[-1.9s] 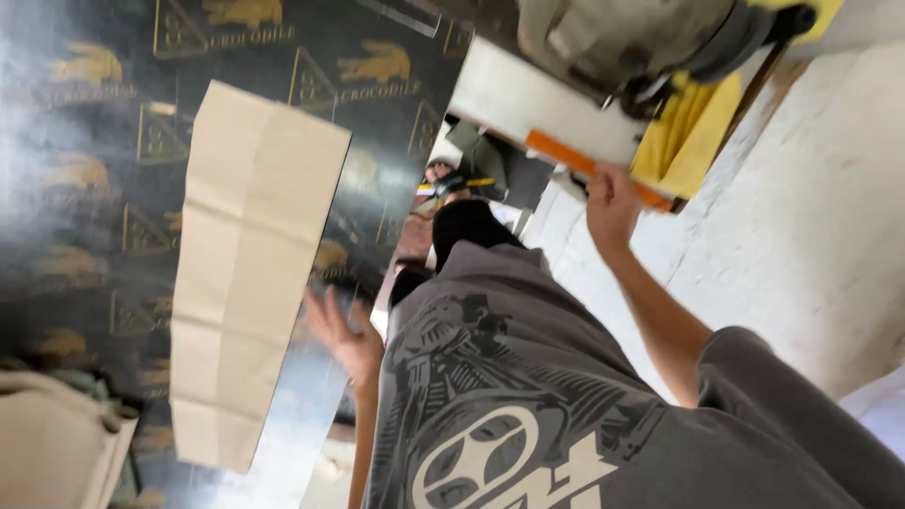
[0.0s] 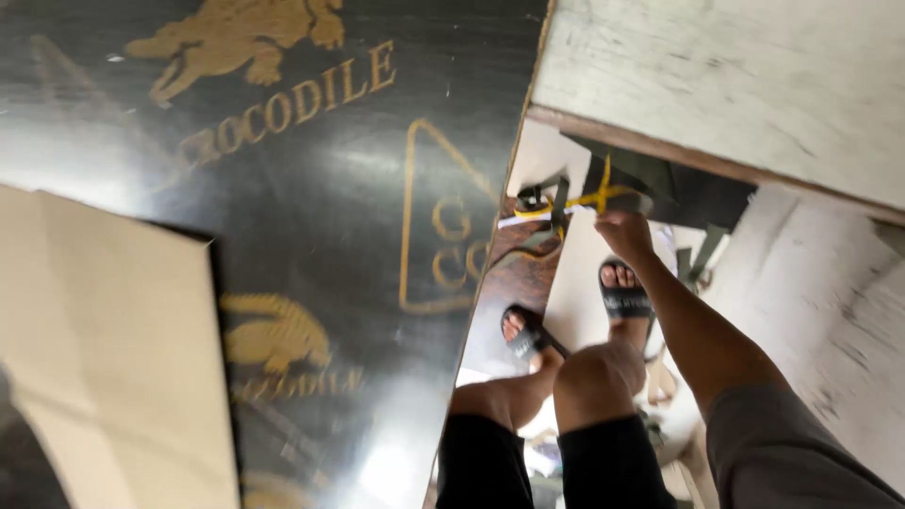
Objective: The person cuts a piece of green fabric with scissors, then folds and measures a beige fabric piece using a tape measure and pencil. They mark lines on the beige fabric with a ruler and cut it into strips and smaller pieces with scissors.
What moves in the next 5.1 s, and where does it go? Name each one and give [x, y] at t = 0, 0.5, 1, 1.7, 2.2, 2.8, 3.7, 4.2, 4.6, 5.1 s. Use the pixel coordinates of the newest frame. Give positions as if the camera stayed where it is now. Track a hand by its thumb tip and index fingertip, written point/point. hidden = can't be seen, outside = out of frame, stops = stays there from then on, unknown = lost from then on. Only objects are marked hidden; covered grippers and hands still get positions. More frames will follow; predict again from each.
yellow tape measure: [594, 198] outside outside outside outside [308, 506] [258, 479] [268, 503] [356, 463] [193, 450]
right hand: [593, 228]/[597, 221] outside unknown

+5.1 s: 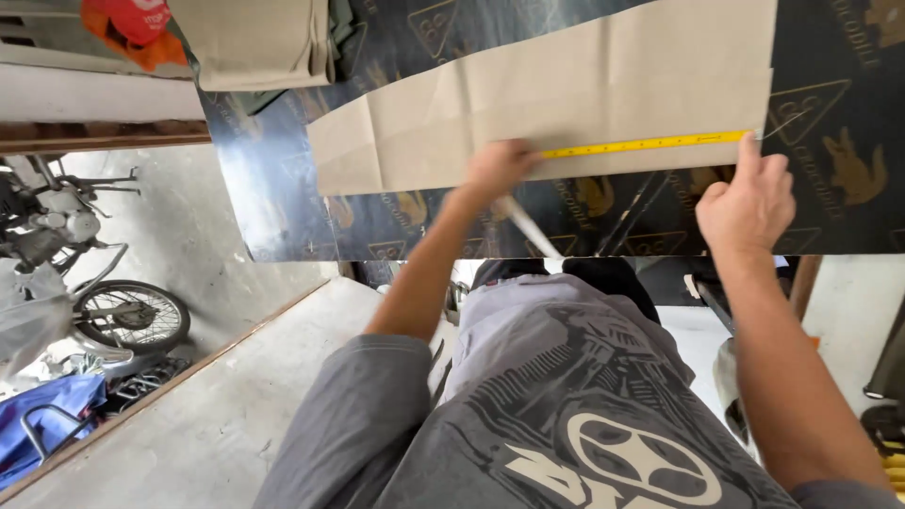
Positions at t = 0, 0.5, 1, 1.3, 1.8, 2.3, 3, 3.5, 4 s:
yellow tape measure: [594, 148] [496, 166] [488, 164] [472, 168] [470, 165] [474, 160] [388, 263] [408, 216] [397, 200]
orange pencil: hidden hidden [509, 180] [465, 183] [416, 189] [445, 231] [426, 235] [413, 237] [421, 227]
left hand: [541, 159]/[533, 163] [353, 182]/[351, 187] [363, 181]/[359, 179] [363, 181]/[359, 181] [365, 173]/[363, 175] [422, 221]/[426, 226] [355, 260]/[366, 257] [376, 173]/[378, 169] [378, 166]/[378, 163]
right hand: [727, 188]/[750, 138] [726, 186]/[737, 137] [521, 161]/[504, 169] [451, 178]/[449, 169] [405, 185]/[400, 183] [444, 198]/[430, 204] [365, 226]/[362, 243] [396, 233]/[391, 238] [402, 218]/[398, 229]

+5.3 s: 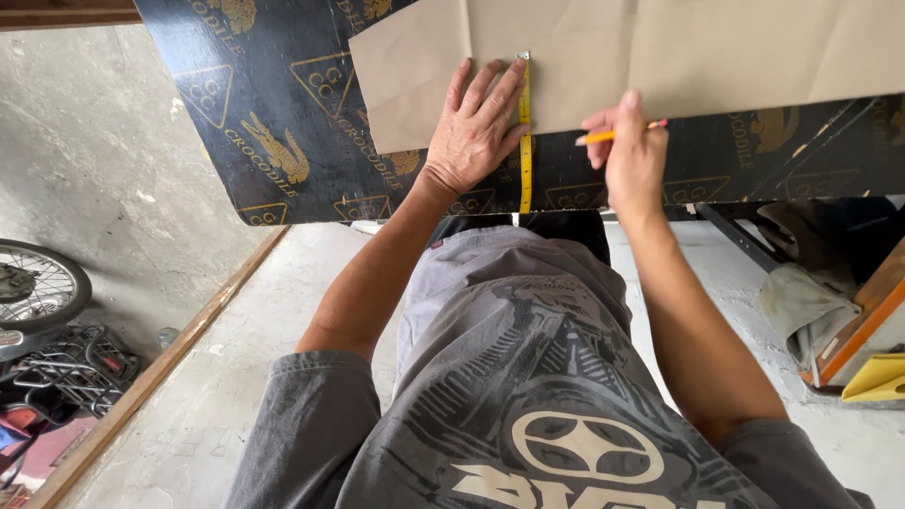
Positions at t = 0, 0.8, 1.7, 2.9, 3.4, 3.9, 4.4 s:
yellow tape measure: [526, 153] [526, 161] [627, 129] [770, 132] [767, 127] stops
orange pencil: [619, 133] [545, 63] [622, 168] [778, 158] [779, 156] outside outside
left hand: [529, 120]/[524, 76] [531, 123]/[525, 78] [640, 115]/[646, 70] [784, 101]/[800, 49] [780, 101]/[798, 46] [767, 100]/[787, 42] [765, 100]/[788, 42]
right hand: [632, 101]/[583, 133] [542, 52]/[543, 63] [606, 169]/[624, 167] [757, 152]/[775, 178] [752, 155]/[777, 179] outside/[855, 75] outside/[822, 2]

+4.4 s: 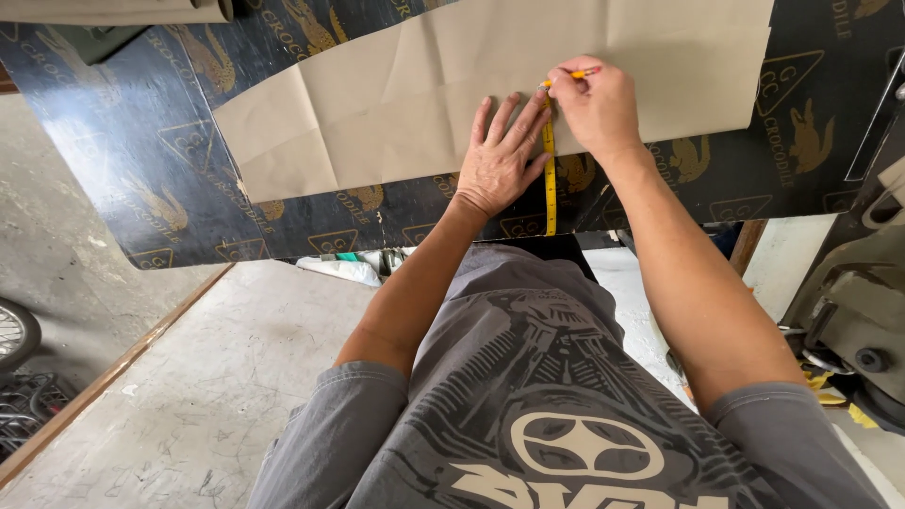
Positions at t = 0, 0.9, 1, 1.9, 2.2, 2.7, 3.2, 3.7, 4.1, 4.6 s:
long beige fabric piece: [488, 82] [488, 82] [488, 82] [488, 82] [488, 82] [488, 82] [488, 82] [488, 82] [499, 50] [430, 75]
yellow tape measure: [550, 170] [597, 151] [632, 155] [740, 144] [738, 143] [738, 148] [749, 178] [680, 271] [735, 279] [726, 296]
orange pencil: [571, 76] [614, 195] [644, 198] [770, 178] [770, 176] [828, 38] hidden hidden hidden [837, 217]
left hand: [549, 152]/[549, 108] [606, 151]/[610, 107] [644, 145]/[652, 100] [756, 121]/[768, 75] [754, 122]/[767, 76] [749, 124]/[767, 76] [779, 128]/[775, 116] [534, 172]/[534, 172] [434, 157]/[416, 126] [329, 121]/[277, 72]
right hand: [556, 72]/[556, 79] [606, 197]/[618, 193] [634, 192]/[644, 189] [749, 179]/[752, 192] [752, 172]/[755, 190] [830, 27]/[796, 42] [861, 90]/[822, 96] [809, 350]/[799, 362] [834, 295]/[812, 297] [830, 213]/[837, 211]

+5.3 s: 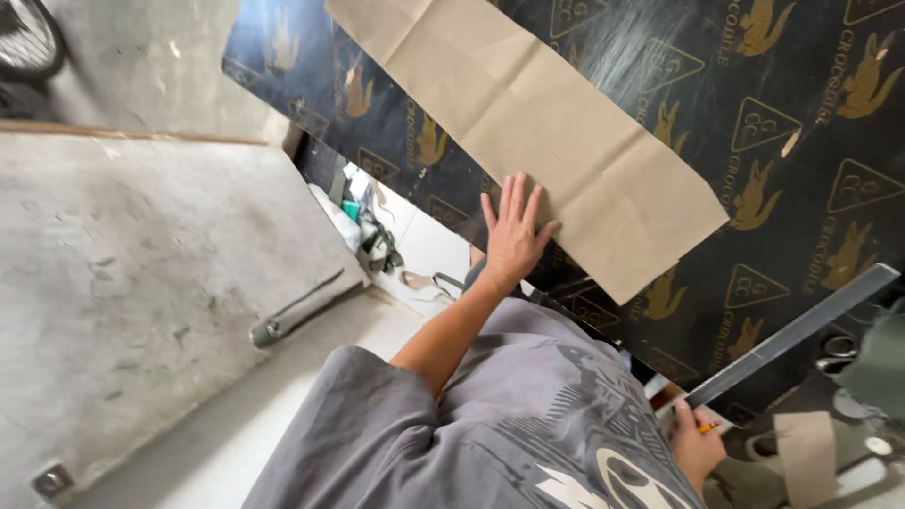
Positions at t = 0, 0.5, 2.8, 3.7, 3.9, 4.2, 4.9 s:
orange pencil: [706, 427] [671, 300] hidden hidden hidden [658, 273] [634, 229]
dark metal ruler: [792, 336] [566, 218] [583, 218] [587, 225] [590, 223] [592, 220] [505, 140]
left hand: [557, 221]/[539, 186] [569, 249]/[541, 205] [617, 247]/[567, 197] [619, 247]/[564, 199] [619, 244]/[564, 197] [621, 243]/[566, 196] [535, 161]/[478, 112]
right hand: [684, 400]/[690, 422] [646, 300]/[652, 287] [569, 138]/[601, 153] unknown

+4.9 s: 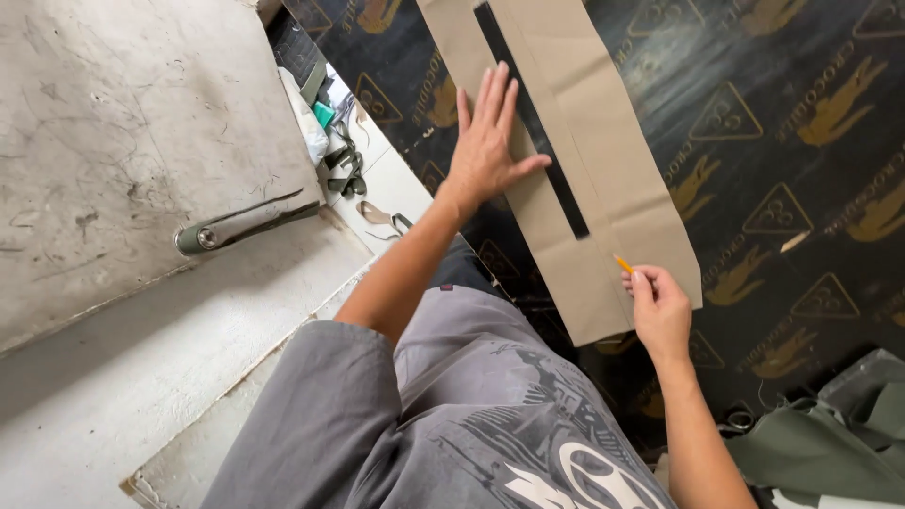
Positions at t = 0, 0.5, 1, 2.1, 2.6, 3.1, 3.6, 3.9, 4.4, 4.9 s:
orange pencil: [626, 267] [627, 219] [588, 173] hidden hidden [670, 393] [696, 399] [699, 396] hidden hidden
dark metal ruler: [532, 122] [532, 105] [523, 84] [518, 72] [611, 201] [736, 362] [680, 379] stops
metal scissors: hidden hidden hidden hidden hidden [732, 434] [669, 401] [629, 379] [557, 341] [419, 162]
left hand: [556, 160]/[516, 79] [550, 124]/[508, 42] [548, 125]/[509, 40] [540, 126]/[510, 42] [586, 217]/[622, 183] [560, 227]/[596, 186] [572, 244]/[595, 199] [584, 237]/[611, 195] [520, 152]/[549, 122] [456, 94]/[486, 63]
right hand: [639, 276]/[628, 275] [625, 218]/[624, 214] [584, 172]/[580, 171] outside [570, 263]/[595, 265] [659, 380]/[674, 391] [730, 420]/[738, 433] [702, 410]/[708, 417] [519, 344]/[510, 342] [383, 177]/[394, 180]

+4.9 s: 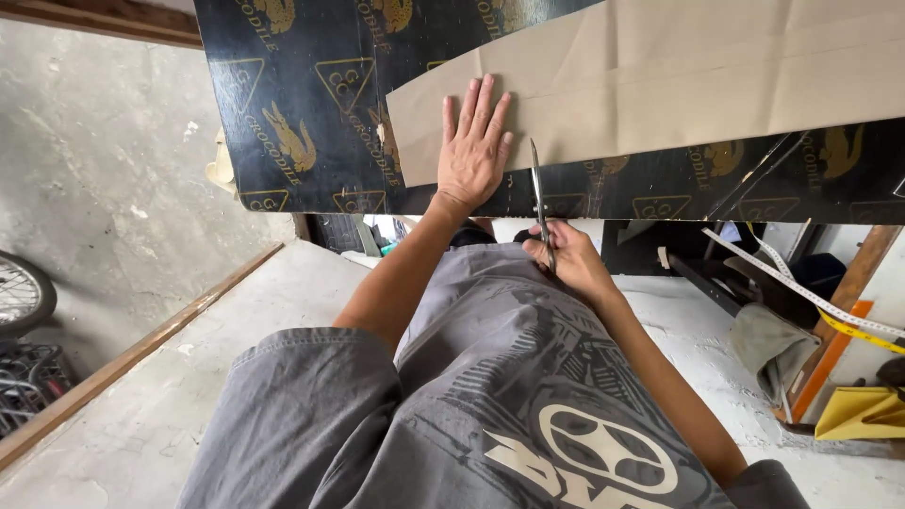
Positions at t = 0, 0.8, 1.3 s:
metal scissors: [540, 205] [529, 174] [528, 166]
right hand: [525, 242]/[530, 237] [504, 208]/[519, 217] [501, 200]/[518, 209]

